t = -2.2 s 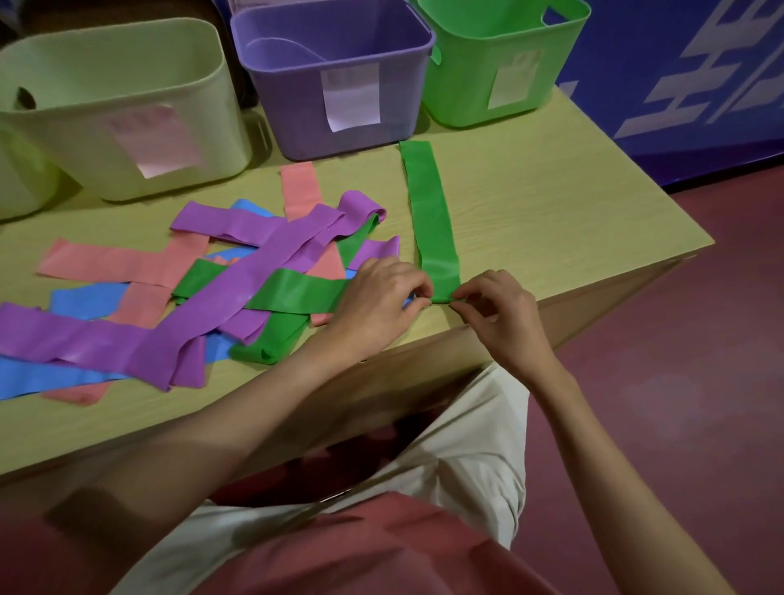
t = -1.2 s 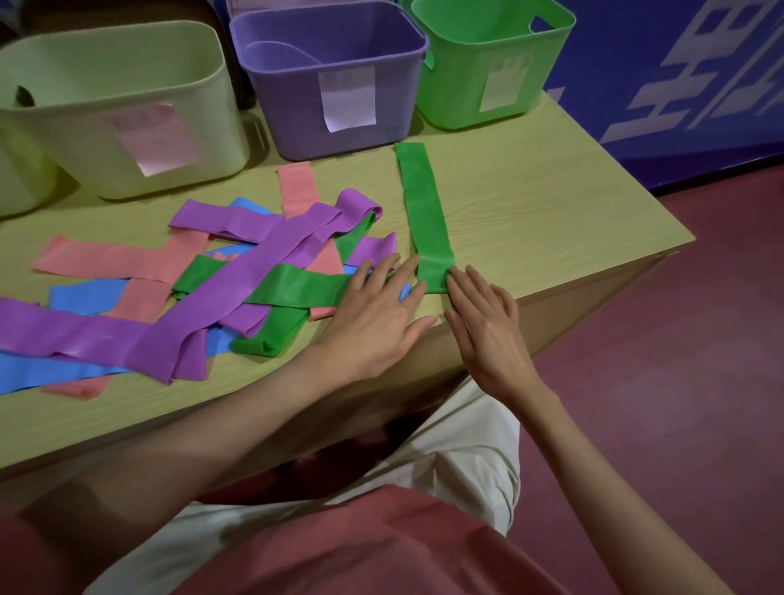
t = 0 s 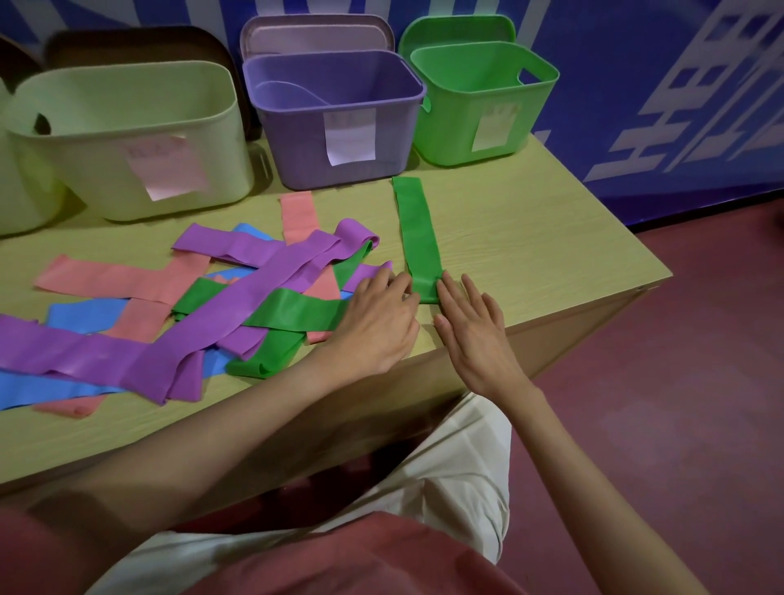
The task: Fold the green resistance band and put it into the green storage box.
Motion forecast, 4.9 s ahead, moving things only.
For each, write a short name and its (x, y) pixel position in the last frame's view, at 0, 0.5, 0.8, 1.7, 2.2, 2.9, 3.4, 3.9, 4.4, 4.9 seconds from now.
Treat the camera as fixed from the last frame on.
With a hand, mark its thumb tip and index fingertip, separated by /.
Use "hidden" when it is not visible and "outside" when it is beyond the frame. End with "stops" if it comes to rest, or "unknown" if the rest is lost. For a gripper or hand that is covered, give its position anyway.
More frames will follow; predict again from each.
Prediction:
green resistance band: (418, 239) (419, 238) (420, 237) (419, 236) (418, 235) (418, 234) (417, 231) (417, 228) (417, 228) (416, 265)
left hand: (417, 310)/(409, 300) (417, 293)/(415, 294) (422, 290)/(420, 284) (425, 290)/(423, 279) (423, 281)/(418, 282) (418, 286)/(410, 287) (419, 286)/(418, 261) (418, 276)/(419, 251) (426, 275)/(416, 259) (409, 276)/(408, 277)
right hand: (439, 315)/(438, 280) (448, 306)/(441, 294) (442, 297)/(439, 291) (443, 291)/(437, 286) (446, 289)/(443, 288) (443, 293)/(443, 288) (440, 284)/(441, 282) (435, 279)/(439, 275) (444, 277)/(435, 265) (430, 289)/(427, 271)

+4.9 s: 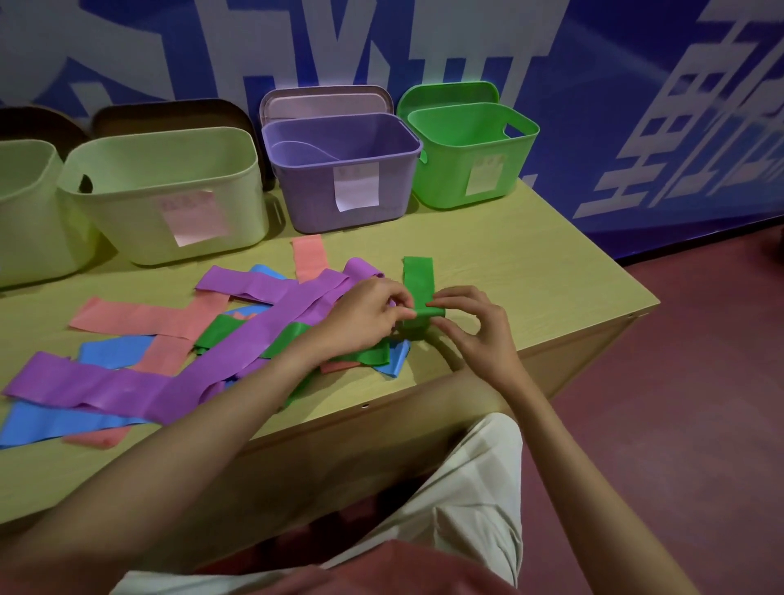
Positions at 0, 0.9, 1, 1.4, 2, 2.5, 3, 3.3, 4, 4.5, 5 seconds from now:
green resistance band: (419, 298) (381, 319) (369, 322) (353, 345) (327, 357) (322, 355) (322, 346) (328, 341) (324, 336) (318, 335) (316, 329)
left hand: (413, 308)/(412, 309) (362, 311)/(362, 295) (349, 315)/(352, 292) (322, 324)/(340, 336) (297, 326)/(310, 340) (285, 320)/(303, 347) (292, 317)/(287, 356) (294, 310)/(304, 361) (290, 302)/(280, 348) (296, 317)/(290, 350) (284, 304)/(293, 348)
right hand: (432, 319)/(429, 303) (378, 304)/(390, 292) (367, 308)/(379, 297) (346, 327)/(352, 313) (320, 340)/(329, 315) (311, 336)/(326, 323) (320, 329)/(312, 291) (324, 321)/(330, 312) (321, 314)/(322, 298) (314, 315)/(318, 303) (317, 315)/(318, 306)

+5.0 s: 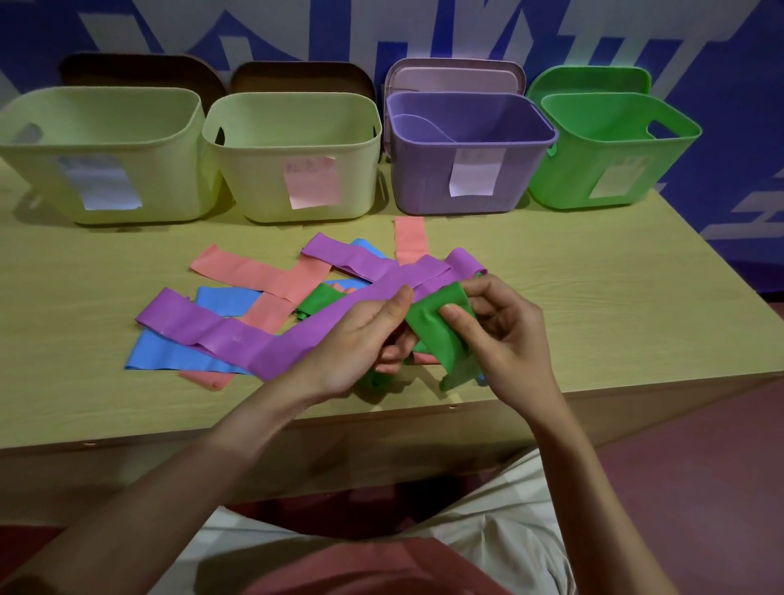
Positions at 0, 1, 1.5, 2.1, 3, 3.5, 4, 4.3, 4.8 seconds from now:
green resistance band: (439, 324) (437, 328) (432, 332) (433, 331) (433, 320) (424, 310) (429, 322) (429, 323) (429, 315)
left hand: (411, 291)/(409, 338) (411, 284)/(410, 325) (407, 297)/(387, 332) (413, 304)/(398, 335) (417, 295)/(401, 325) (402, 299)/(385, 326) (415, 305)/(403, 333) (419, 316)/(410, 324) (408, 307)/(397, 336)
right hand: (442, 309)/(446, 300) (442, 303)/(444, 295) (433, 314)/(430, 283) (430, 301)/(431, 298) (439, 298)/(438, 288) (435, 302)/(434, 262) (439, 311)/(439, 283) (435, 311)/(437, 277) (439, 315)/(443, 283)

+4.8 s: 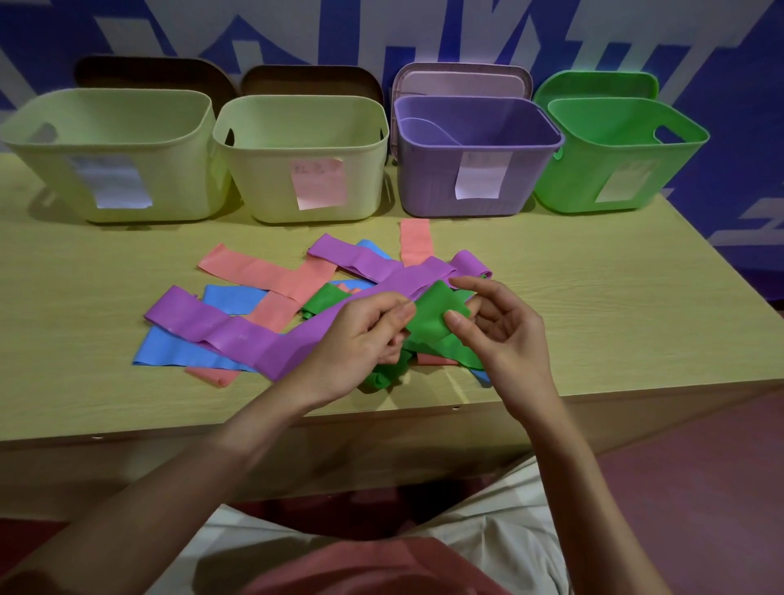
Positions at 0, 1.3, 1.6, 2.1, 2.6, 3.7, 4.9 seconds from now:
green resistance band: (434, 315) (440, 281) (433, 266) (454, 225) (529, 160) (610, 168) (615, 176)
left hand: (412, 307)/(401, 335) (427, 289)/(415, 303) (431, 274)/(404, 279) (454, 244)/(448, 215) (525, 179)/(531, 141) (607, 159)/(608, 151) (628, 169)/(603, 174)
right hand: (444, 315)/(448, 284) (452, 280)/(452, 281) (445, 260)/(450, 258) (463, 225)/(464, 214) (535, 164)/(544, 152) (631, 224)/(647, 228) (637, 218)/(653, 222)

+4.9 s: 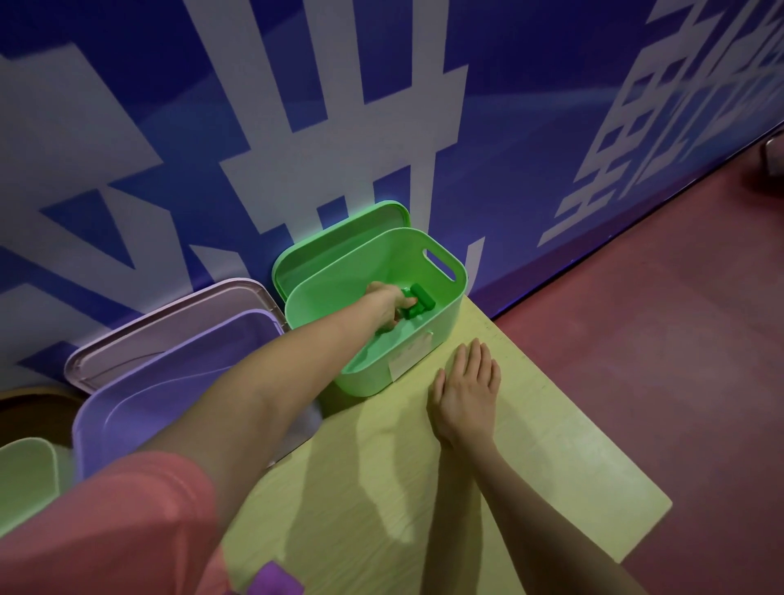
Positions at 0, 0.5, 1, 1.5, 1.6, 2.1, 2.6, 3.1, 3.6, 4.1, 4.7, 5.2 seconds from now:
green resistance band: outside outside outside outside outside outside outside outside outside outside outside (377, 580)
left hand: (416, 301)/(399, 304) (368, 332)/(360, 320) outside outside outside outside outside outside outside outside outside outside
right hand: (444, 369)/(465, 348) (431, 411)/(457, 375) outside outside outside outside outside outside outside (390, 573)/(374, 561) (370, 458)/(367, 443) (369, 436)/(369, 427)

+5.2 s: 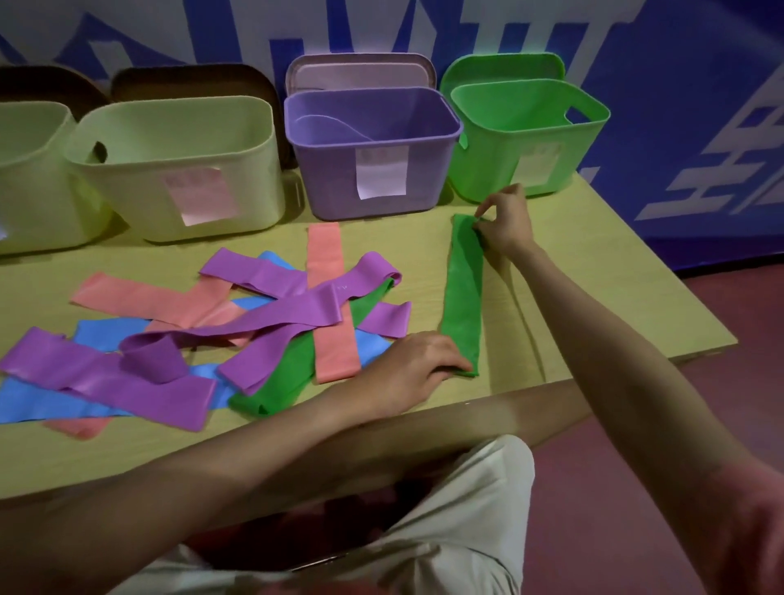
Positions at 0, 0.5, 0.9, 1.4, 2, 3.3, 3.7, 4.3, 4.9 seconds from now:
green resistance band: (463, 294) (464, 295) (462, 298) (461, 301) (461, 302) (463, 295) (463, 291) (465, 286) (449, 341)
left hand: (455, 371)/(469, 366) (448, 371)/(452, 364) (451, 374)/(451, 365) (436, 383)/(444, 374) (440, 393)/(444, 375) (447, 380)/(455, 332) (449, 360)/(453, 323) (457, 345)/(451, 338) (423, 370)/(433, 366)
right hand: (476, 224)/(479, 216) (509, 364)/(493, 351) (470, 379)/(472, 373) (475, 384)/(472, 378) (481, 411)/(469, 382) (459, 385)/(472, 342) (465, 382)/(466, 342) (475, 361)/(467, 331) (448, 373)/(449, 362)

